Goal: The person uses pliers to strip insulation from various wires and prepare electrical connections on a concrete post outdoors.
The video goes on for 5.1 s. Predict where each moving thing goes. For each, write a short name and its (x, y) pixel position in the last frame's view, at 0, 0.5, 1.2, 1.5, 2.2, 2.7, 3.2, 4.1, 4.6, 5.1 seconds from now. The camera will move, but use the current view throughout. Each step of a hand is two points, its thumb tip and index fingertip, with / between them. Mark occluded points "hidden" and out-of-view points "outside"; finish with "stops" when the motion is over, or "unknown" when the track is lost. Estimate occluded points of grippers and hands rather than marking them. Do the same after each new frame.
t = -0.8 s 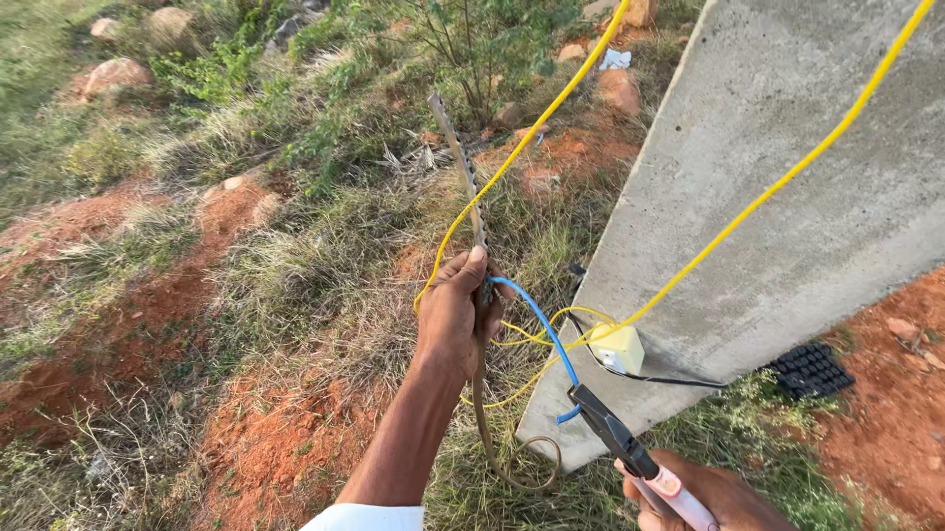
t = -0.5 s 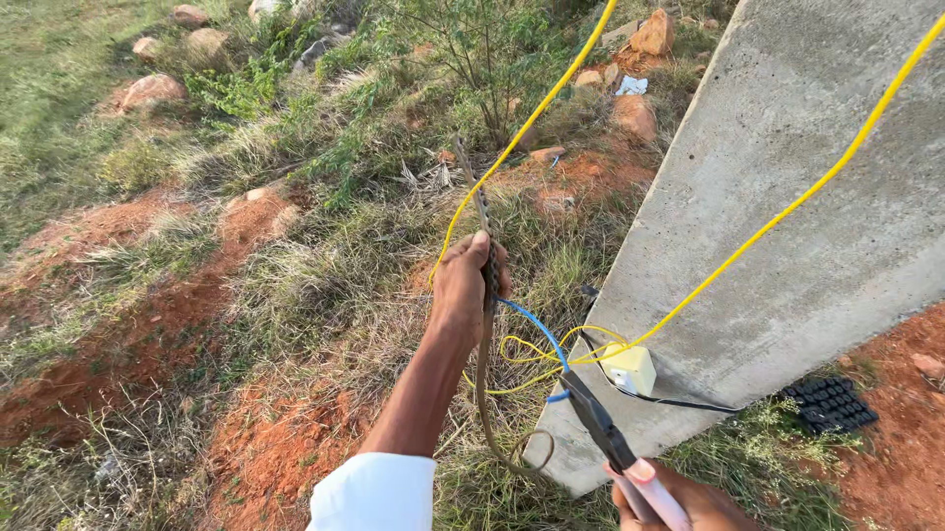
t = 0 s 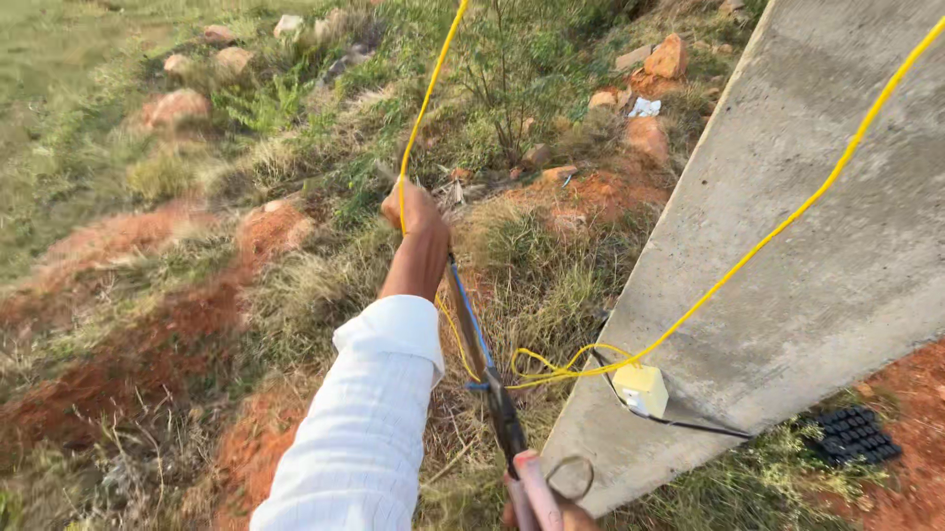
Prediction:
pink-handled pliers: (515, 450) (533, 466) (644, 417) (695, 359) (670, 342) (682, 330) (670, 334) outside outside (638, 522)
brown sheathed cable with blue and yellow cores: (452, 280) (447, 275) (563, 357) (584, 392) (582, 405) (584, 390) (576, 390) (570, 442) (575, 456) (583, 449)
left hand: (400, 178)/(412, 190) (407, 189)/(415, 197) (571, 360)/(558, 381) (592, 407)/(593, 394) (573, 403)/(581, 434) (585, 399)/(581, 405) (560, 393)/(570, 412) (554, 444)/(561, 438) (558, 476)/(565, 453) (567, 465)/(573, 456)
right hand: (517, 472)/(502, 487) (547, 458)/(527, 463) (657, 475)/(624, 446) (633, 429)/(640, 373) (605, 410)/(613, 361) (608, 393)/(614, 361) (600, 407)/(614, 375) outside outside unknown

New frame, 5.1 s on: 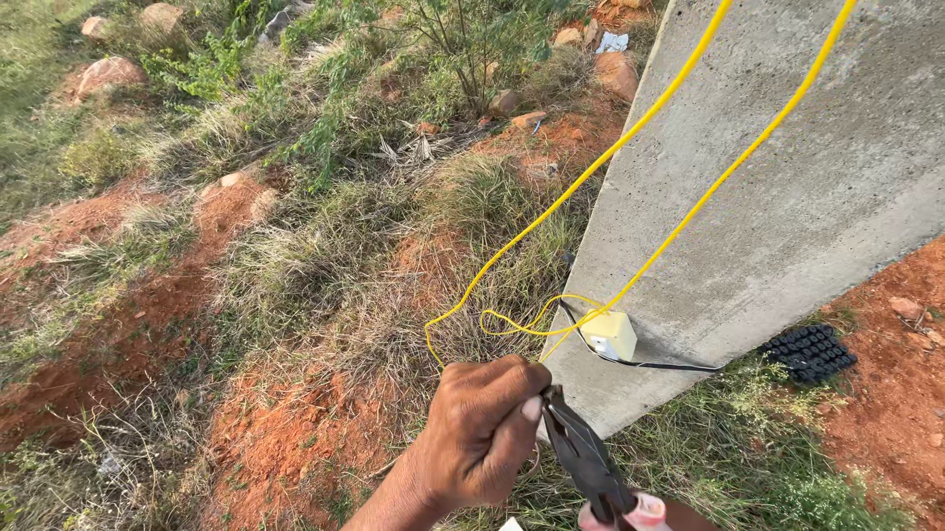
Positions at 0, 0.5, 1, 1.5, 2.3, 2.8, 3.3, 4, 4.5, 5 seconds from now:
pink-handled pliers: (610, 455) (601, 415) (588, 440) (588, 425) (539, 486) (578, 458) (635, 418) (614, 292) (627, 292) (652, 471)
brown sheathed cable with blue and yellow cores: (548, 394) (530, 360) (518, 379) (513, 381) (407, 296) (441, 237) (527, 319) (555, 351) (568, 365) (567, 374)
left hand: (532, 411)/(538, 402) (533, 346)/(535, 372) (524, 331)/(529, 364) (532, 329)/(534, 374) (352, 207)/(353, 210) (401, 145)/(414, 169) (528, 306)/(532, 294) (562, 354)/(574, 347) (558, 349)/(583, 351) (556, 362)/(566, 359)

